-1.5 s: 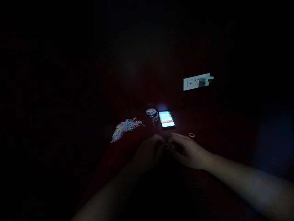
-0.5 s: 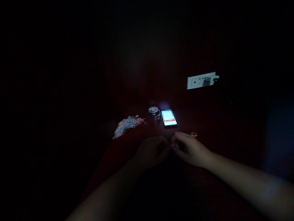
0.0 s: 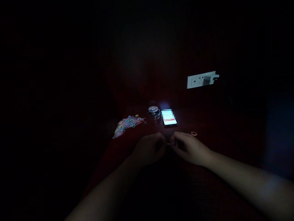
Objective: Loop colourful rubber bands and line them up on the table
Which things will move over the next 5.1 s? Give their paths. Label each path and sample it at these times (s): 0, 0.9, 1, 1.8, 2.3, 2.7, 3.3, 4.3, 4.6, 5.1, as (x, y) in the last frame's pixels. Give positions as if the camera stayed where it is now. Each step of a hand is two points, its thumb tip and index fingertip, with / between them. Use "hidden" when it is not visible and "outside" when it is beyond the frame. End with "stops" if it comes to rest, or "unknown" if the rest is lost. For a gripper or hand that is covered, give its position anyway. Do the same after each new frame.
pink rubber band: (169, 144) (145, 138) (146, 139) hidden hidden hidden hidden hidden hidden (144, 137)
left hand: (163, 145)/(164, 145) (147, 139)/(147, 136) (149, 140)/(150, 138) (146, 138)/(150, 135) (152, 143)/(157, 133) (157, 148)/(156, 134) unknown
right hand: (174, 147)/(172, 145) (174, 147)/(176, 147) (175, 147)/(175, 147) (170, 159)/(159, 142) (169, 159)/(159, 142) (171, 152)/(163, 136) (172, 156)/(167, 136) (179, 150)/(183, 125) (178, 150)/(181, 129) (177, 163)/(190, 168)

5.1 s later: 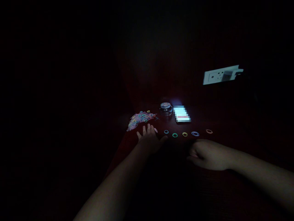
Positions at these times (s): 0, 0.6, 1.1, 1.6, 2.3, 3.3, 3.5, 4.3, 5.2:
left hand: (167, 136)/(153, 126) (169, 140)/(157, 127) (175, 143)/(166, 127) (178, 147)/(167, 131) (160, 130)/(149, 125) (142, 130)/(138, 128) (139, 126)/(140, 125) (141, 125)/(142, 123) (141, 124)/(143, 121)

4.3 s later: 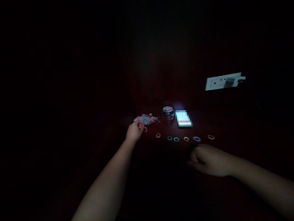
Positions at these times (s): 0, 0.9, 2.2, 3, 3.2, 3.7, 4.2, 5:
left hand: (143, 128)/(144, 126) (144, 126)/(145, 124) (145, 126)/(146, 127) (146, 132)/(147, 132) (145, 130)/(146, 131) stops

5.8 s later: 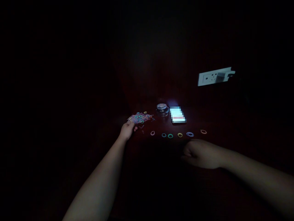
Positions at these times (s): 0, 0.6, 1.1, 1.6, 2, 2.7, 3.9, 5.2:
small bunch of rubber bands: hidden hidden hidden (132, 121) (135, 123) (173, 142) (173, 145) hidden
left hand: (135, 123)/(136, 128) (138, 125)/(137, 124) (138, 125)/(136, 122) (137, 123)/(134, 121) (140, 124)/(138, 124) (173, 149)/(170, 145) (173, 153)/(168, 149) (164, 157)/(165, 141)
right hand: (183, 158)/(196, 162) (182, 157)/(194, 162) (181, 155)/(193, 162) (182, 156)/(193, 162) (181, 155)/(194, 161) (178, 153)/(184, 153) (179, 153)/(175, 150) (186, 156)/(190, 155)

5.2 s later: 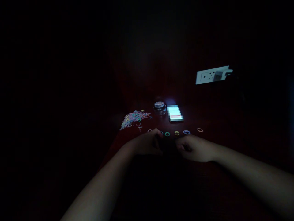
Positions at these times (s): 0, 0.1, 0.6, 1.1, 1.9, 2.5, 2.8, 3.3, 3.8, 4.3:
left hand: (161, 155)/(163, 139) (162, 155)/(163, 139) (156, 145)/(156, 134) (154, 143)/(155, 136) (151, 137)/(156, 134) (145, 134)/(147, 127) (142, 133)/(140, 125) (140, 131)/(140, 126) (141, 126)/(141, 125) (141, 124)/(141, 126)
right hand: (183, 153)/(186, 153) (184, 154)/(186, 154) (183, 154)/(186, 154) (184, 154)/(186, 154) (186, 133)/(184, 131) (182, 143)/(183, 127) (180, 150)/(177, 141) (179, 159)/(190, 163) stops

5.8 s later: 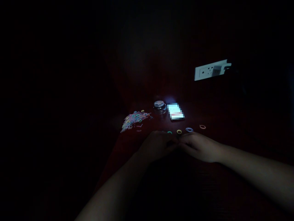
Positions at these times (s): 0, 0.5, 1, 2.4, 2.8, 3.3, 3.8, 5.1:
left hand: (178, 145)/(179, 144) (176, 147)/(178, 146) (174, 146)/(175, 145) (172, 145)/(172, 145) (165, 140)/(166, 140) (157, 148)/(164, 143) (161, 146)/(163, 143) unknown
right hand: (179, 146)/(182, 153) (184, 150)/(188, 156) (180, 147)/(186, 151) (181, 143)/(181, 146) (180, 139)/(182, 141) (182, 143)/(185, 144) (182, 145)/(184, 146) (183, 147)/(176, 140)

